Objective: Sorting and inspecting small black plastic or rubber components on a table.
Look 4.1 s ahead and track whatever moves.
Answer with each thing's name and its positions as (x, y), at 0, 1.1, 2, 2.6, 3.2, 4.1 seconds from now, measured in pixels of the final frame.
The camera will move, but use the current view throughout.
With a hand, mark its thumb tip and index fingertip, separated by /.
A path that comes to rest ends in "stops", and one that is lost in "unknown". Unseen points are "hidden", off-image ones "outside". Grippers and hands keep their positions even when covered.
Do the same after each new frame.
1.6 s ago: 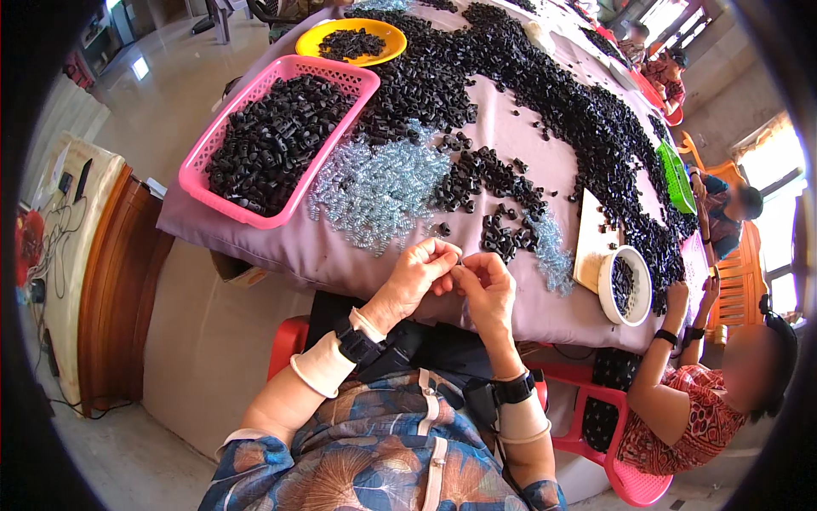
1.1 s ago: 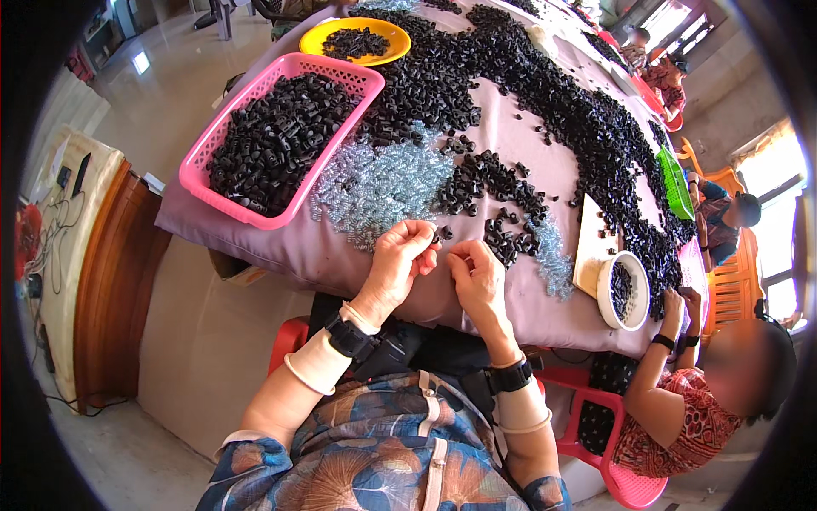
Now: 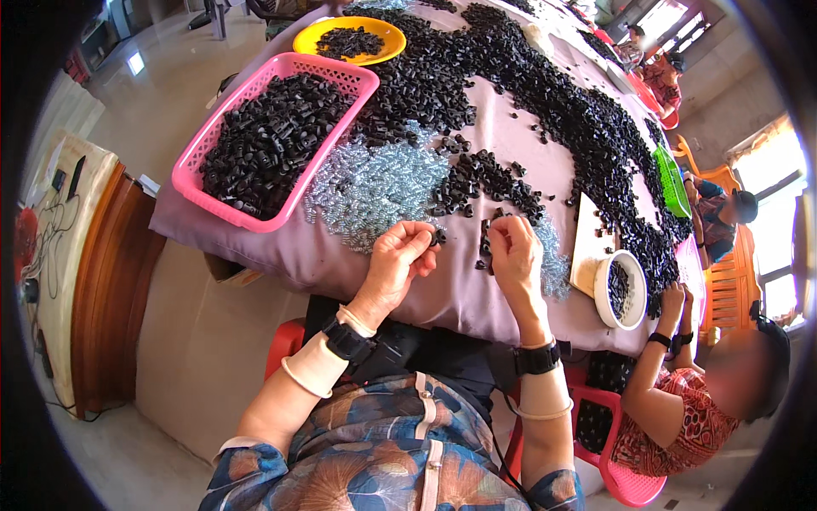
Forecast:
small black plastic insert: (495, 222) (463, 260) (446, 257) (447, 255) hidden hidden
left hand: (425, 233)/(431, 231) (437, 242)/(441, 239) (439, 244)/(445, 239) (446, 248)/(454, 244) (437, 246)/(444, 237) (434, 254)/(434, 235)
right hand: (497, 230)/(498, 230) (469, 264)/(465, 263) (453, 258)/(450, 257) (449, 259)/(450, 259) (430, 260)/(434, 237) (427, 259)/(429, 246)

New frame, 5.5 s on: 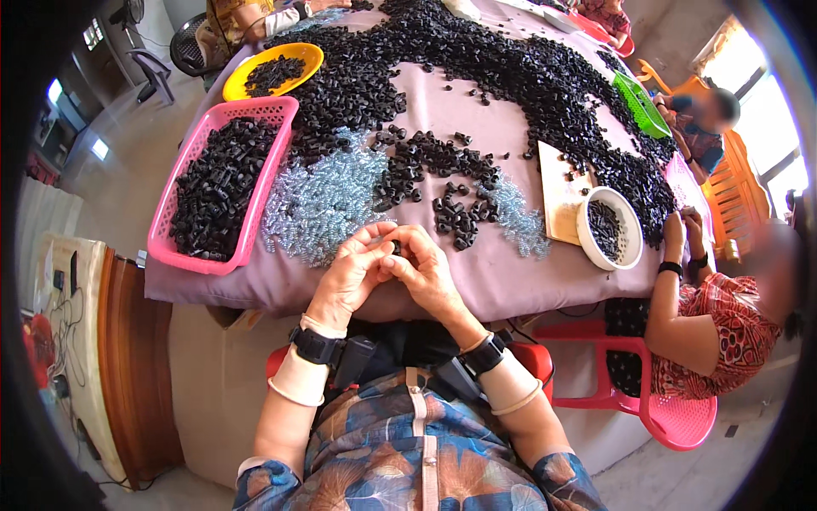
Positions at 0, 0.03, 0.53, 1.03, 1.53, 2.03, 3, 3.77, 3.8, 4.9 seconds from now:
left hand: (384, 245)/(391, 228) (385, 245)/(391, 227) (382, 241)/(388, 231) (387, 239)/(398, 229) (387, 241)/(390, 226) (386, 244)/(386, 227) (382, 235)/(389, 238) (384, 238)/(391, 241) (384, 238)/(391, 241) (225, 145)/(232, 143)
right hand: (383, 260)/(386, 243) (384, 259)/(387, 242) (381, 261)/(386, 240) (385, 261)/(388, 238) (387, 254)/(386, 242) (387, 252)/(384, 246) (503, 237)/(510, 230) (499, 242)/(501, 239) (499, 243)/(501, 240) (484, 237)/(486, 234)

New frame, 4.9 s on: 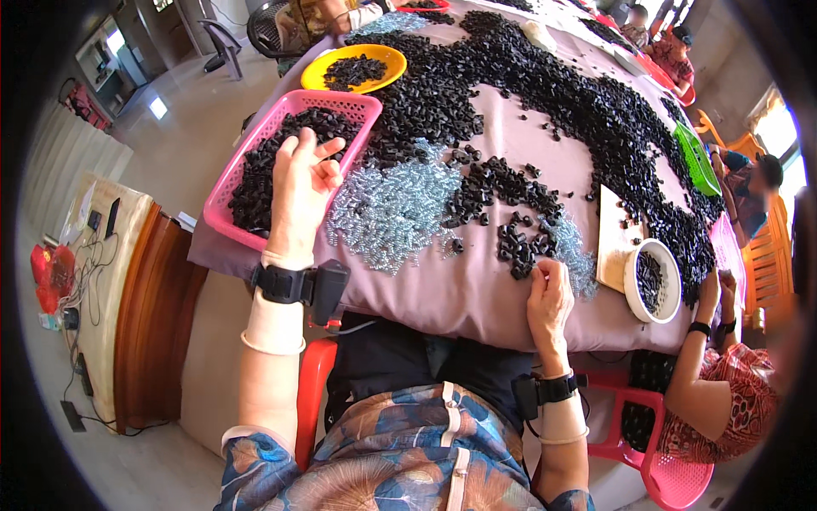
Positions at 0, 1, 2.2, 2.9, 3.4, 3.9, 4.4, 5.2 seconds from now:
small black plastic cap: (457, 245) hidden (474, 272) (473, 270) (466, 263) (444, 246) (447, 247) (450, 250)
left hand: (311, 130)/(315, 130) (460, 247)/(457, 237) (469, 267)/(483, 267) (466, 269)/(474, 268) (456, 260)/(467, 260) (433, 244)/(444, 243) (437, 247)/(447, 244) (440, 248)/(450, 245)
right hand: (540, 270)/(543, 268) (536, 272)/(540, 270) (484, 281)/(485, 277) (476, 278)/(479, 274) (467, 272)/(471, 270) (467, 246)/(466, 237) (478, 221)/(471, 208) (484, 213)/(482, 202)

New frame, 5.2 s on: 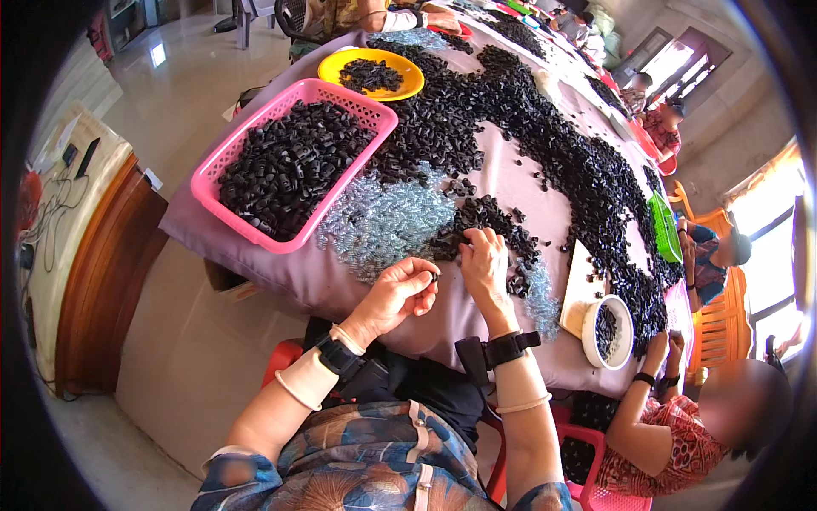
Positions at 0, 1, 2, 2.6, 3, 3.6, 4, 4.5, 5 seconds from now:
small black plastic insert: hidden (461, 266) (447, 289) (442, 293) hidden hidden hidden hidden hidden
right hand: (467, 245)/(467, 235) (466, 272)/(462, 262) (450, 293)/(451, 285) (445, 297)/(446, 295) (430, 301)/(441, 287) (439, 297)/(447, 296) stops

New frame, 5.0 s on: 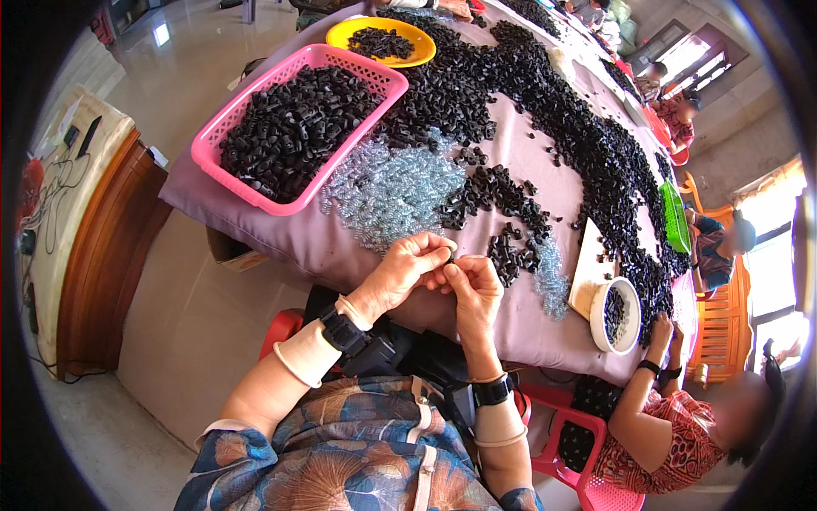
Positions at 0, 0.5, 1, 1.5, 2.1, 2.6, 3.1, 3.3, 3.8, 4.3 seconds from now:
right hand: (448, 267)/(455, 268) (437, 266)/(448, 246) (436, 268)/(440, 247) (437, 264)/(438, 253) (436, 268)/(438, 249) (433, 267)/(437, 250) (438, 262)/(436, 252) (434, 265)/(436, 254) (436, 267)/(439, 244) (445, 260)/(442, 246)

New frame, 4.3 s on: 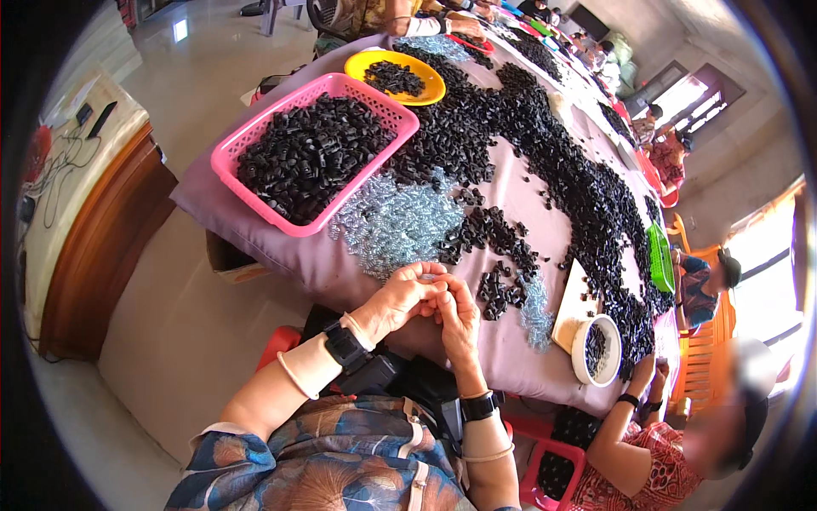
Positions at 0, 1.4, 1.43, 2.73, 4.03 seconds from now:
left hand: (442, 282)/(444, 272) (443, 282)/(451, 278) (443, 282)/(451, 278) (444, 284)/(448, 290) (445, 292)/(453, 289)
right hand: (440, 291)/(438, 278) (445, 294)/(456, 291) (445, 294)/(455, 292) (442, 300)/(451, 300) (442, 304)/(455, 293)

